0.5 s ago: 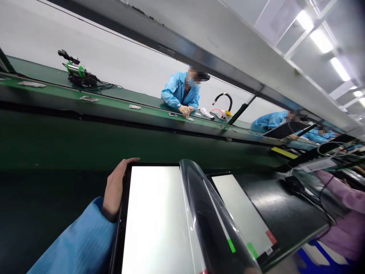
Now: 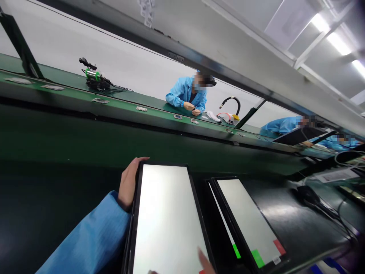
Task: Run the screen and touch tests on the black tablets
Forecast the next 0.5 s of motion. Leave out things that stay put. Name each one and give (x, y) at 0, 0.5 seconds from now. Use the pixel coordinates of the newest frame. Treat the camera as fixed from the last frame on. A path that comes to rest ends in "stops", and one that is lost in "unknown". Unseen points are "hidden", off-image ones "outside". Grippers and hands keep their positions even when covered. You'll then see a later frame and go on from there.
black tablet: (168, 221) (164, 209)

